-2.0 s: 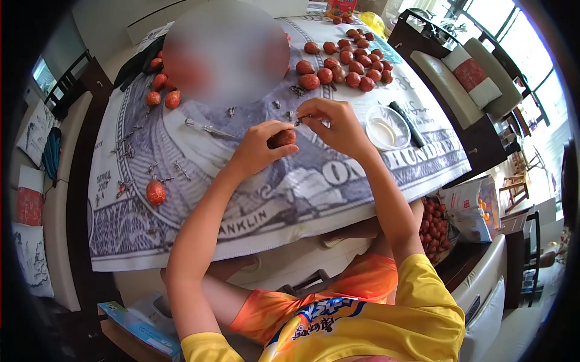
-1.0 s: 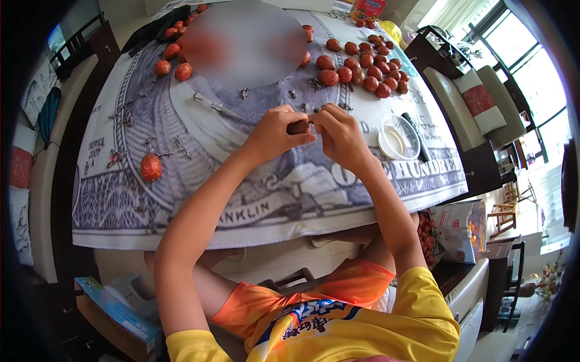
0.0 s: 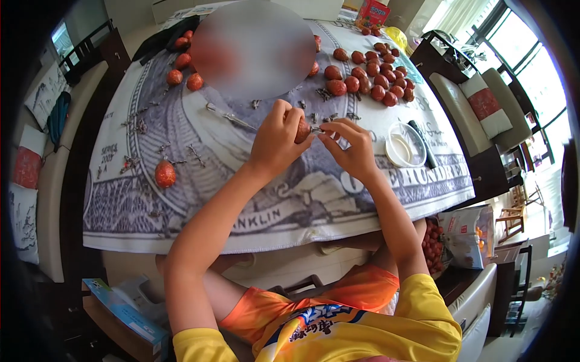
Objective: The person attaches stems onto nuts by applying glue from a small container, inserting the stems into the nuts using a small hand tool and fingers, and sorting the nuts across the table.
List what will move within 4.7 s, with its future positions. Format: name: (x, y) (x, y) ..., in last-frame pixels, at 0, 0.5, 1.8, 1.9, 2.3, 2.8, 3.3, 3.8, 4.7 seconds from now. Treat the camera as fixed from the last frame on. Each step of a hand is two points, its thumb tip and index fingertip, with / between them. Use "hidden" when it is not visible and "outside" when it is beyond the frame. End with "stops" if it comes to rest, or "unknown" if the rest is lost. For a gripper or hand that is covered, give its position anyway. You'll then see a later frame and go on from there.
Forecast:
reddish-brown nut: (301, 129) (304, 139) (312, 130) (313, 130) (314, 132) (311, 134) (434, 229) hidden hidden
left hand: (307, 135)/(303, 126) (304, 147)/(304, 133) (312, 134)/(316, 124) (313, 134)/(316, 125) (313, 135)/(314, 127) (312, 139)/(317, 125) (313, 139)/(315, 118) (290, 121)/(293, 108) (291, 128)/(291, 122)
right hand: (328, 138)/(324, 133) (325, 146)/(319, 137) (328, 132)/(325, 126) (330, 130)/(327, 124) (331, 128)/(328, 123) (325, 141)/(322, 134) (439, 244)/(443, 242) (420, 274)/(418, 272) (422, 237)/(426, 236)

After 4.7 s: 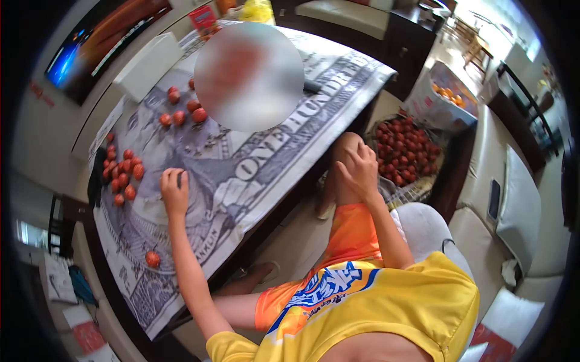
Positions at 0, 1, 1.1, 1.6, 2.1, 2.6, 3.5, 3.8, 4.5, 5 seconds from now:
reddish-brown nut: (199, 115) (172, 160) (169, 169) (179, 173) (189, 177) (189, 177) (189, 178) (191, 175) hidden hidden
clear-handled awl tool: (153, 199) (153, 199) (153, 199) (161, 200) (192, 126) (194, 136) (200, 96) (203, 79) (156, 204) (156, 200)
left hand: (185, 175)/(183, 171) (169, 167)/(169, 160) (167, 167)/(168, 158) (199, 179)/(196, 169) (195, 174)/(196, 172) (196, 175)/(196, 171) (196, 176)/(197, 171) (193, 174)/(196, 171) (198, 180)/(202, 175) (177, 175)/(180, 176)
right hand: (347, 156)/(352, 152) (181, 155)/(174, 153) (172, 168)/(163, 167) (166, 193)/(167, 191) (178, 137)/(182, 141) (178, 147)/(185, 151) (178, 157)/(184, 161) (169, 113)/(172, 117) (148, 208)/(146, 203) (160, 155)/(164, 155)

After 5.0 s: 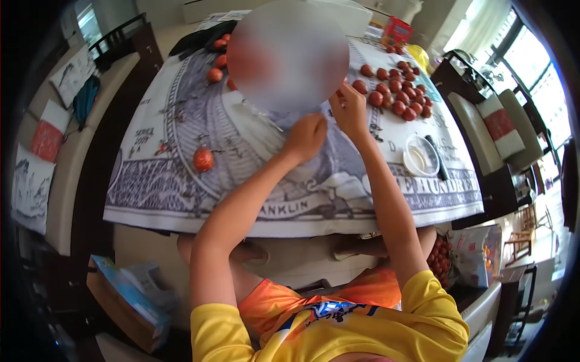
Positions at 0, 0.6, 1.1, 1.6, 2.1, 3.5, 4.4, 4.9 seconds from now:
reddish-brown nut: hidden hidden (324, 131) (321, 127) (324, 129) (383, 167) (310, 146) (330, 146)
left hand: (319, 124)/(317, 127) (328, 127)/(326, 129) (333, 136)/(332, 131) (332, 130)/(329, 126) (330, 134)/(332, 127) (185, 333)/outside (321, 140)/(315, 126) (333, 155)/(340, 135)
right hand: (330, 95)/(331, 98) (349, 130)/(349, 127) (356, 125)/(352, 130) (355, 128)/(355, 130) (381, 128)/(376, 127) (430, 148)/(427, 148) (417, 143)/(416, 141) (395, 123)/(392, 120)

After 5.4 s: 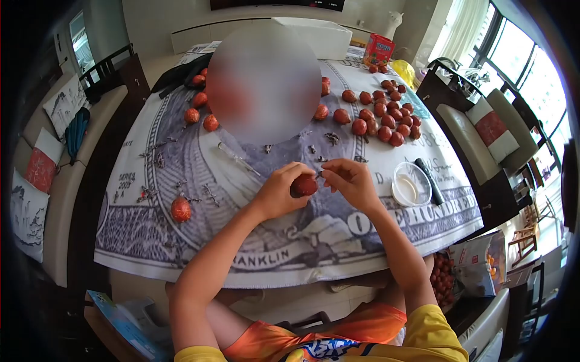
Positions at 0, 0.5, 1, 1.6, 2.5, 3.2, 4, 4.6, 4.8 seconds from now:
reddish-brown nut: (304, 186) (304, 188) (305, 188) (305, 189) (305, 189) (311, 188) (303, 181) (445, 274) (437, 298)
left hand: (302, 193)/(311, 172) (310, 198)/(314, 185) (319, 201)/(316, 184) (319, 204)/(316, 184) (315, 204)/(311, 189) (317, 200)/(307, 192) (304, 181)/(304, 172) (281, 165)/(286, 150) (276, 163)/(279, 150)
right hand: (328, 173)/(323, 172) (332, 170)/(327, 168) (328, 179)/(322, 175) (326, 181)/(320, 178) (327, 185)/(317, 181) (326, 195)/(320, 191) (321, 190)/(320, 186) (447, 285)/(440, 283) (440, 300)/(430, 298)

